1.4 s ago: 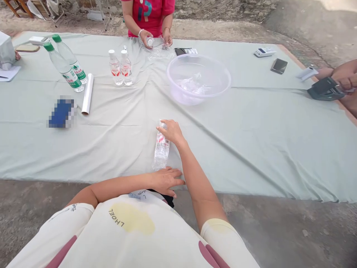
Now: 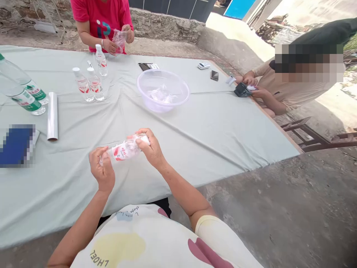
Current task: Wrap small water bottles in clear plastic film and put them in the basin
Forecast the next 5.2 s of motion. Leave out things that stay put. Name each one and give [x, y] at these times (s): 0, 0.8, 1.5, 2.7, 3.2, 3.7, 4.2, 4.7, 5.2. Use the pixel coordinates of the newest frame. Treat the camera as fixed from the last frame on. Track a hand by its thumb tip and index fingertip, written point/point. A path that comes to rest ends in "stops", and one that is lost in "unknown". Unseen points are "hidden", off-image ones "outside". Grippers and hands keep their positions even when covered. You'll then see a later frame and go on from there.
small water bottle with red label: [127, 149] [125, 92] [113, 68] stops
clear plastic film sheet: [127, 149] [125, 92] [113, 68] stops
clear plastic film sheet: hidden hidden hidden hidden hidden hidden [157, 82] [122, 152] [138, 169]
left hand: [105, 153]/[108, 149] [118, 156]/[119, 149] [120, 158]/[122, 152] [120, 158]/[121, 152] [120, 158]/[121, 152] [119, 157]/[121, 152] [119, 156]/[121, 152] [123, 144]/[127, 145] [114, 159]/[108, 161]
right hand: [135, 140]/[136, 138] [122, 81]/[126, 80] unknown

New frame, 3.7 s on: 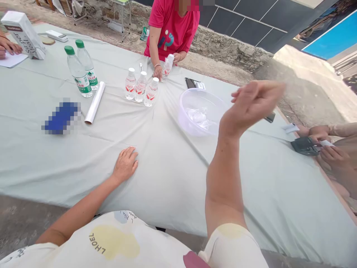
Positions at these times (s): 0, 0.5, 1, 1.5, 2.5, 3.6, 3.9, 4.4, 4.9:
clear plastic film sheet: hidden [206, 101] [148, 164] [157, 189] [146, 188] [136, 177] [149, 176] stops
left hand: [136, 160]/[138, 155] [136, 159]/[138, 155] [150, 155]/[151, 156] [135, 166]/[128, 162] [134, 168]/[136, 165] [114, 201]/[127, 171] [117, 193]/[130, 163] [125, 164]/[126, 151] [127, 166]/[126, 152]

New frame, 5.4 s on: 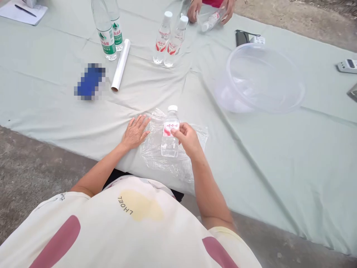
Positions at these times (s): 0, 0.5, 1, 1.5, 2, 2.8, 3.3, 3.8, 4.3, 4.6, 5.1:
small water bottle with red label: [170, 132] [156, 139] [154, 144] [162, 144] [183, 144] [207, 152] [211, 154] [213, 152] [181, 145] [168, 141] [170, 136]
clear plastic film sheet: [175, 147] [175, 147] [176, 147] [179, 151] [189, 148] [203, 152] [207, 153] [214, 148] [183, 141] [172, 138] [170, 136]
left hand: [149, 131]/[150, 118] [141, 150]/[137, 151] [142, 158]/[144, 159] [151, 159]/[154, 163] [183, 180]/[191, 172] [189, 166]/[189, 166] [187, 160]/[184, 156] [185, 151]/[183, 151] [169, 142]/[176, 145] [159, 137]/[160, 140] [146, 120]/[147, 119]
right hand: [171, 129]/[174, 129] [150, 134]/[166, 125] [150, 125]/[144, 126] [170, 129]/[162, 130] [193, 139]/[189, 139] [212, 150]/[211, 140] [201, 155]/[211, 145] [202, 157]/[224, 147] [172, 156]/[194, 136] [193, 155]/[197, 147] [193, 134]/[195, 136]

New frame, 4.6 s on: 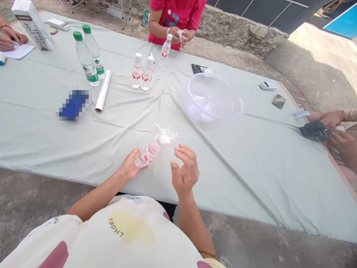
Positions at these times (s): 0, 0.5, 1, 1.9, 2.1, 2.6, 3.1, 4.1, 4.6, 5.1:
small water bottle with red label: [151, 152] [149, 143] [171, 87] [179, 85] stops
clear plastic film sheet: [154, 149] [149, 143] [171, 87] [179, 85] stops
clear plastic film sheet: hidden hidden hidden [213, 106] [217, 97] [181, 145] [150, 149] [162, 149] [167, 152] [165, 153]
left hand: [143, 150]/[144, 153] [128, 135]/[129, 134] [143, 135]/[148, 133] [143, 134]/[147, 133] [143, 135]/[146, 133] [161, 145]/[169, 141] [153, 149]/[155, 147] [146, 165]/[153, 149] [145, 151]/[137, 154] [154, 159]/[146, 157]
right hand: [171, 161]/[172, 153] [169, 143]/[172, 145] [182, 82]/[184, 83] [216, 101]/[217, 100] [231, 89]/[228, 90] [201, 140]/[193, 141] [165, 150]/[164, 148] [166, 170]/[169, 153] [196, 167]/[196, 167] [185, 168]/[186, 172]

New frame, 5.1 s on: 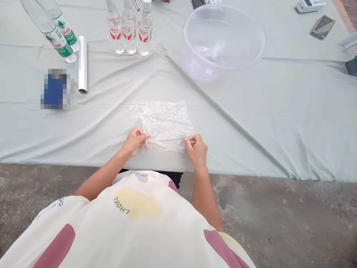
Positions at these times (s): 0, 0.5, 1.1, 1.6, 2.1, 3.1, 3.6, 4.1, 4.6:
small water bottle with red label: [145, 28] [145, 28] [145, 28] [144, 33] [145, 66] [146, 133] [152, 132] [166, 125] [175, 129]
clear plastic film sheet: [163, 127] [161, 129] [161, 129] [161, 129] [161, 129] [163, 134] [166, 136] [173, 127] [180, 126]
left hand: [150, 135]/[142, 134] [124, 132]/[126, 130] [143, 148]/[146, 138] [141, 143]/[143, 131] [130, 134]/[133, 124] [136, 151]/[139, 152] [149, 149]/[153, 146] [181, 155]/[179, 144] [182, 159]/[184, 156]
right hand: [186, 138]/[188, 141] [191, 137]/[193, 134] [185, 104]/[187, 102] [139, 35]/[145, 22] unknown

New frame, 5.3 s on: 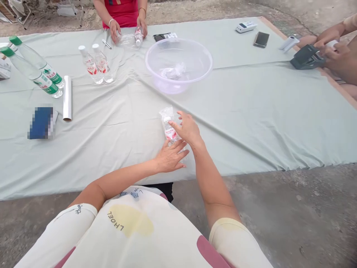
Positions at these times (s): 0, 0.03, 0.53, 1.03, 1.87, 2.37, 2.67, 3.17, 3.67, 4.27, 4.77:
small water bottle with red label: [170, 130] [170, 129] [179, 131] [132, 139] [125, 103] [116, 70] [118, 66] stops
clear plastic film sheet: [170, 127] [170, 127] [179, 129] [136, 134] [125, 103] [116, 70] [118, 66] stops
clear plastic film sheet: hidden hidden hidden hidden hidden hidden hidden [173, 72] [133, 114] [136, 139] [132, 140]
left hand: [183, 165]/[189, 152] [185, 165]/[191, 151] [159, 176]/[162, 175] [122, 137]/[124, 139] [123, 136]/[119, 124] [124, 137]/[127, 132] [124, 136]/[127, 133] [123, 135]/[128, 135] [121, 128]/[130, 126] [123, 138]/[134, 141] [128, 138]/[125, 141]
right hand: [170, 122]/[177, 113] [166, 123]/[174, 113] [179, 118]/[184, 109] [133, 130]/[141, 118] [125, 79]/[120, 81] [105, 59]/[107, 52] [120, 30]/[124, 33] [175, 73]/[176, 73] [145, 133]/[139, 124] [151, 121]/[147, 122] [132, 142]/[133, 142]

